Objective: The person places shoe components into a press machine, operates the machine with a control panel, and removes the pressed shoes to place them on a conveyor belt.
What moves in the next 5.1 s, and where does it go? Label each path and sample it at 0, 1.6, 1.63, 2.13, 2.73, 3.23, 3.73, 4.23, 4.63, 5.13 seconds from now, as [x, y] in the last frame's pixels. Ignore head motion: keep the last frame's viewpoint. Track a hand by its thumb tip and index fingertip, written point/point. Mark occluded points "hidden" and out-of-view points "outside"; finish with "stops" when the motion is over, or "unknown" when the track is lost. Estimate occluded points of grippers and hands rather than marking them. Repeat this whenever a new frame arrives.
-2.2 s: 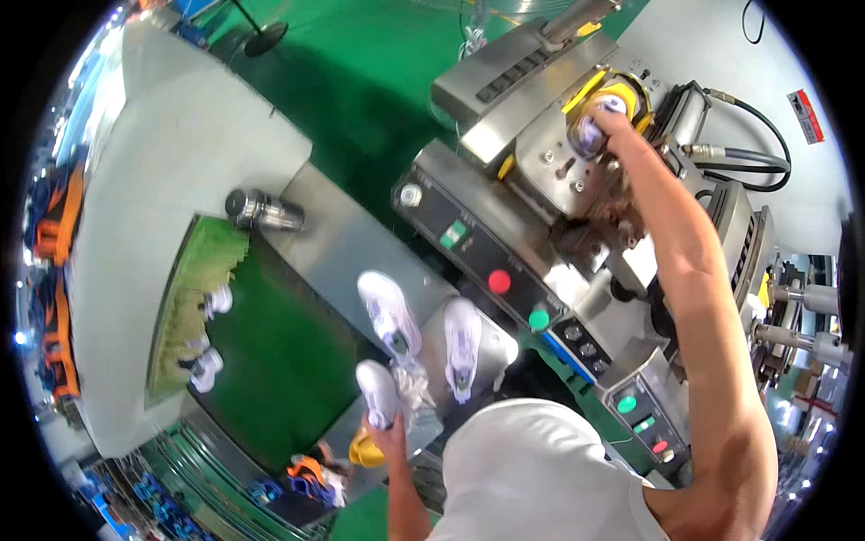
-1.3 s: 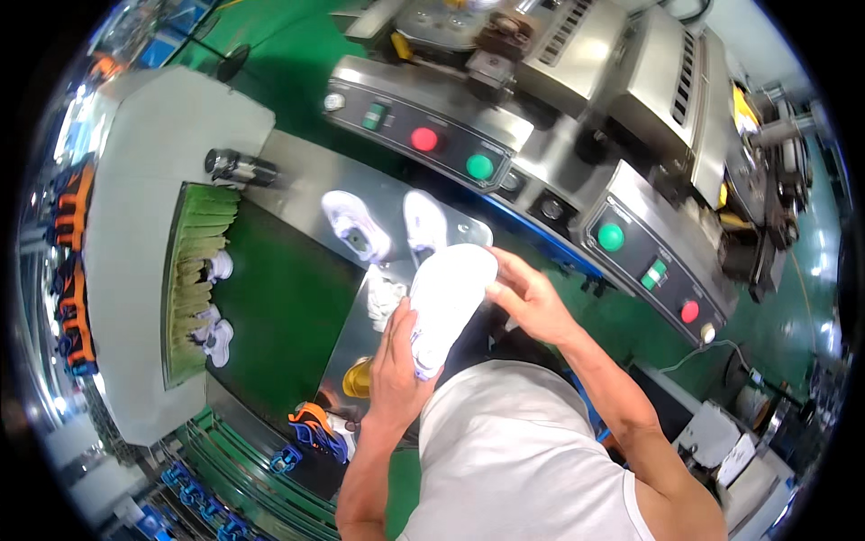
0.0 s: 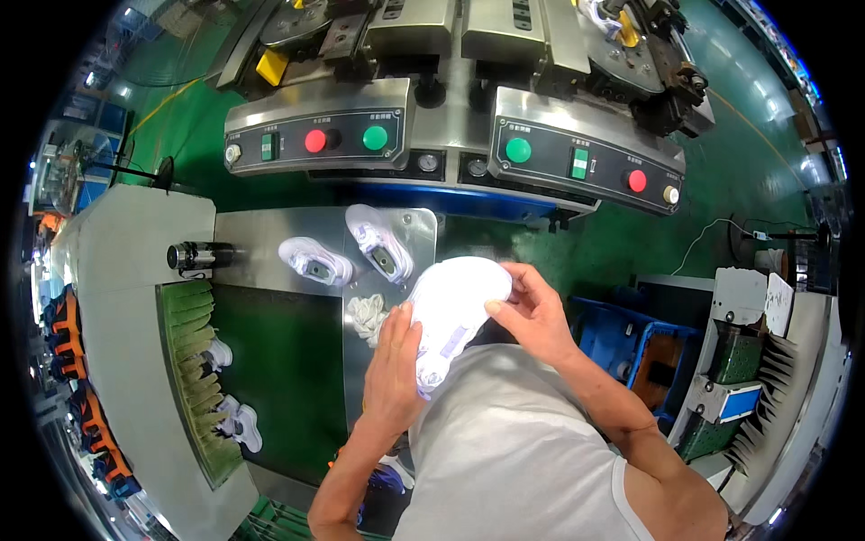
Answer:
white and lavender sneaker: [454, 318] [459, 300] [456, 299] [312, 327] [270, 289] stops
yellow rubber pad: [372, 401] [372, 401] [372, 401] [372, 401] [372, 401] [376, 398] [391, 421] [368, 415] [360, 362] hidden
crumpled white rag: [365, 316] [365, 316] [365, 316] [365, 316] [365, 316] [397, 307] [409, 320] [366, 355] hidden hidden
left hand: [430, 362]/[419, 325] [441, 343]/[442, 303] [441, 346]/[439, 305] [343, 333]/[315, 336] [299, 331]/[292, 326] [385, 397]/[362, 400] [386, 428]/[379, 425] [364, 416]/[356, 409] [367, 356]/[376, 335] [107, 261]/[151, 137]
right hand: [492, 307]/[493, 272] [486, 269]/[486, 265] [480, 275]/[482, 265] [444, 271]/[446, 265] [384, 330]/[359, 314] [414, 319]/[386, 304] [426, 337]/[404, 332] [377, 363]/[354, 344] [408, 379]/[375, 379] unknown

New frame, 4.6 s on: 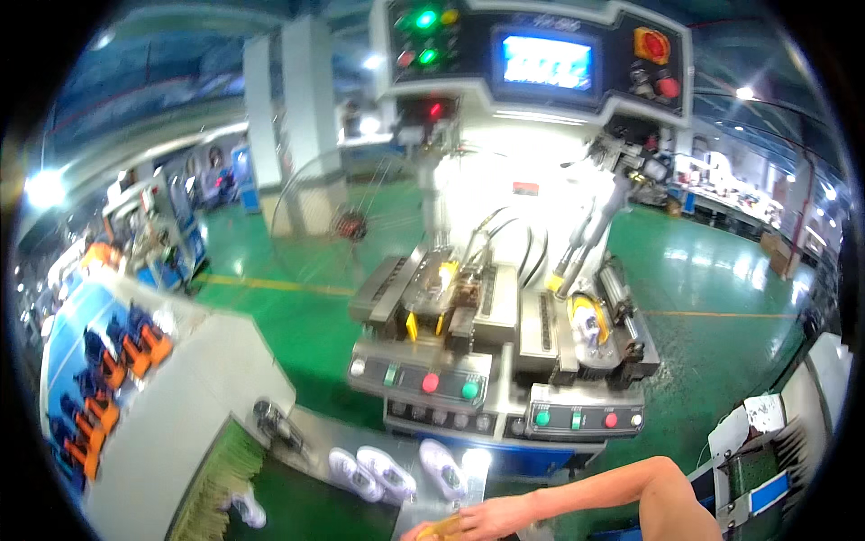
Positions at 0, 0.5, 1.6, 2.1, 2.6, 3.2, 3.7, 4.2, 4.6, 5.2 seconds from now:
yellow rubber pad: [439, 529] [539, 203] outside outside outside hidden hidden hidden hidden hidden
crumpled white rag: hidden hidden hidden hidden hidden hidden [420, 526] [420, 526] [425, 509] [534, 511]
left hand: [438, 532]/[446, 522] [391, 341]/[435, 309] [429, 417]/[437, 412] [438, 421]/[441, 417] [445, 435]/[445, 434] [448, 459]/[445, 454] [431, 451]/[447, 440] outside outside outside
right hand: [483, 540]/[455, 538] [576, 223]/[565, 195] outside outside outside outside [532, 299]/[512, 268] [480, 524]/[462, 517] [446, 535]/[429, 528] [522, 519]/[527, 513]

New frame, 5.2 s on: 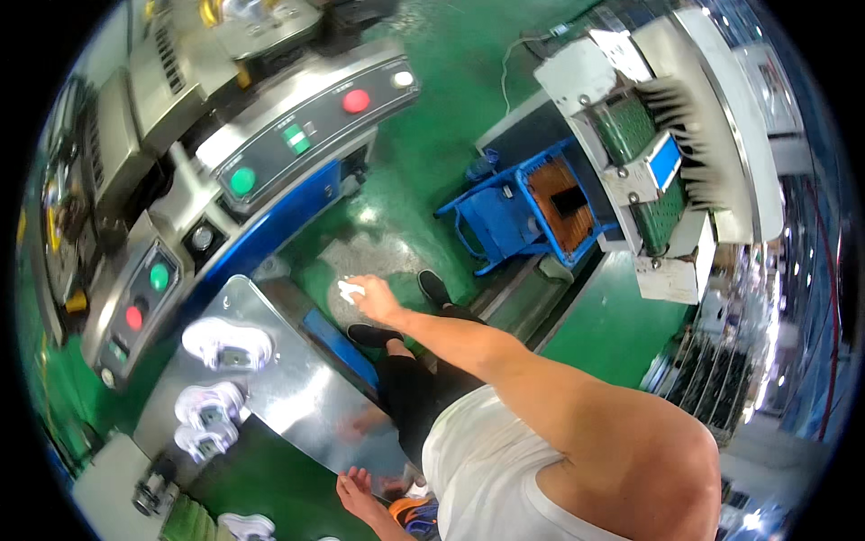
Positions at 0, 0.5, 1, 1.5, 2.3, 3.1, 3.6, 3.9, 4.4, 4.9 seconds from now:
white and lavender sneaker: outside outside outside outside outside outside outside [369, 536] [359, 533] [223, 423]
crumpled white rag: [351, 289] [596, 238] [573, 213] [577, 216] [583, 222] stops
left hand: [342, 477]/[342, 470] [394, 372]/[390, 372] [416, 386]/[405, 383] [362, 402]/[357, 402] [346, 422]/[349, 420] [413, 393]/[403, 392] [365, 435]/[372, 437] outside outside [252, 467]/[206, 466]
right hand: [352, 294]/[349, 282] [587, 242]/[593, 240] [566, 230]/[573, 226] [460, 291]/[461, 292] [506, 278]/[503, 281] [541, 230]/[533, 231] [439, 263]/[440, 266] [471, 232]/[489, 235] [329, 365]/[328, 356] [276, 463]/[233, 424]

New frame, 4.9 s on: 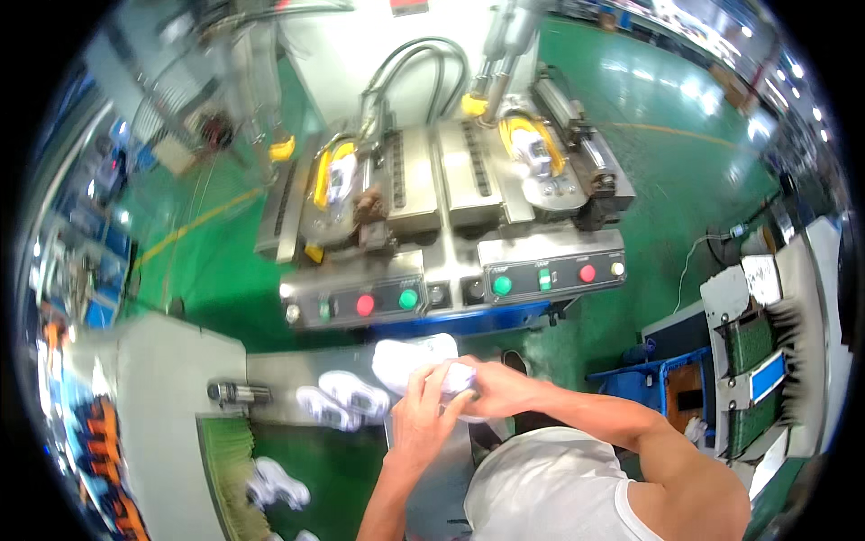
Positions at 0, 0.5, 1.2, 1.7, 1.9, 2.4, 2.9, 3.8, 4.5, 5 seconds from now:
white and lavender sneaker: [341, 176] [341, 176] [341, 176] [341, 176] [341, 176] [341, 176] [341, 176] [341, 176] [338, 168] [304, 214]
white and lavender sneaker: [532, 150] [537, 151] [536, 168] [412, 430] [404, 422] [418, 414] stops
white and lavender sneaker: [422, 369] [651, 264] [590, 150] [551, 140] [536, 141] [552, 124] stops
white and lavender sneaker: [281, 483] [281, 483] [281, 483] [281, 483] [281, 483] [281, 483] [295, 476] [438, 277] [502, 244] [438, 198]
left hand: [458, 395]/[445, 367] [541, 156]/[518, 149] [528, 188]/[512, 160] [416, 439]/[388, 432] [417, 429]/[393, 432] [361, 452]/[346, 450] [298, 475]/[287, 482] [337, 282]/[323, 258] [345, 185]/[328, 170] [303, 237]/[277, 229]
right hand: [460, 409]/[453, 371] [652, 314]/[644, 305] [594, 169]/[592, 163] [544, 146]/[551, 140] [536, 145]/[544, 129] [511, 309]/[490, 269] [563, 373]/[562, 342] [497, 297]/[448, 289] [524, 259]/[506, 255] [449, 222]/[450, 209]

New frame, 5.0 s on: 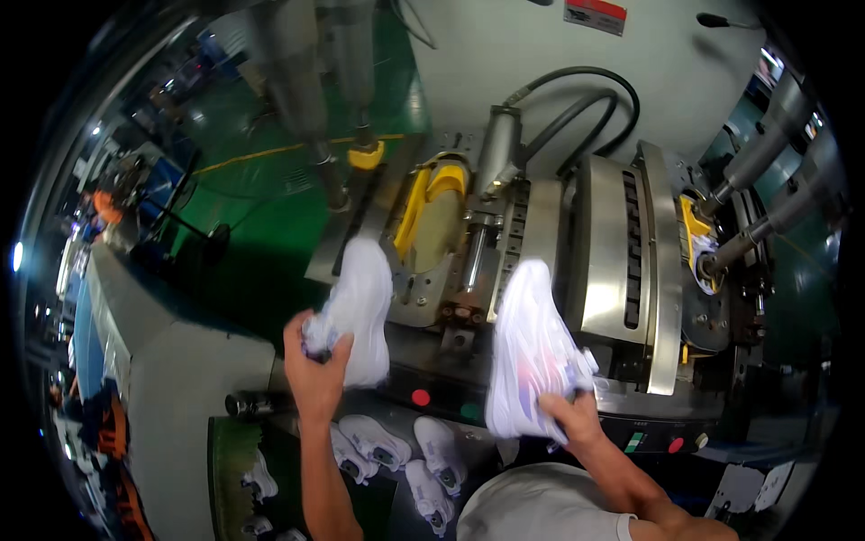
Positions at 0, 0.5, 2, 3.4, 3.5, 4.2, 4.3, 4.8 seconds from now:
white and lavender sneaker: [351, 314] [357, 518] [390, 540] [390, 540] [390, 540] [390, 540] [385, 528] [388, 532]
white and lavender sneaker: [349, 456] [349, 456] [347, 448] [749, 531] stops
white and lavender sneaker: [376, 441] [376, 441] [347, 460] outside outside outside stops
white and lavender sneaker: [430, 495] [430, 495] [430, 495] [430, 495] [430, 495] [430, 495] [413, 485] [450, 531]
white and lavender sneaker: [537, 354] [458, 210] [403, 239] hidden hidden hidden hidden hidden
left hand: [347, 342]/[314, 316] [369, 535]/outside [376, 454]/[348, 452] [733, 537]/[750, 519] outside/[748, 525] [395, 533]/[371, 531] [415, 524]/[390, 523] outside/[387, 522]
right hand: [538, 400]/[545, 357] [442, 213]/[474, 209] [387, 453]/[408, 425] outside outside [440, 523]/[445, 493] [421, 505]/[428, 480] outside/[473, 513]

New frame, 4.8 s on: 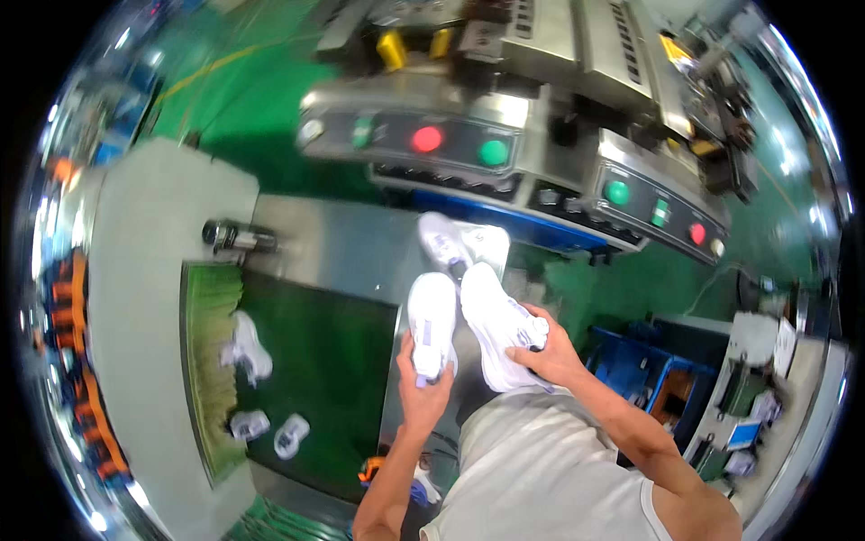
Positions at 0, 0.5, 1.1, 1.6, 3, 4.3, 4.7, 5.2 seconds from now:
white and lavender sneaker: [431, 329] [725, 345] [760, 405] [773, 393] hidden hidden hidden hidden
white and lavender sneaker: [503, 329] [727, 384] [722, 466] [759, 451] hidden hidden hidden hidden
white and lavender sneaker: hidden hidden hidden [674, 95] [674, 95] [684, 85] [567, 238] [423, 282]
white and lavender sneaker: [291, 436] [291, 436] [291, 436] [291, 436] [351, 401] [723, 195] [646, 95] [655, 81]
left hand: [452, 365]/[417, 338] [674, 365]/[698, 325] [743, 410]/[755, 393] [729, 379]/[734, 367] [339, 416]/[339, 409] [672, 86]/[651, 63] [575, 266]/[536, 231] [451, 291]/[415, 294]
right hand: [513, 353]/[523, 308] [699, 400]/[716, 384] [719, 465]/[718, 477] [752, 388]/[754, 384] [498, 327]/[493, 298] [734, 209]/[733, 202] [645, 95]/[658, 97] [661, 91]/[670, 79]

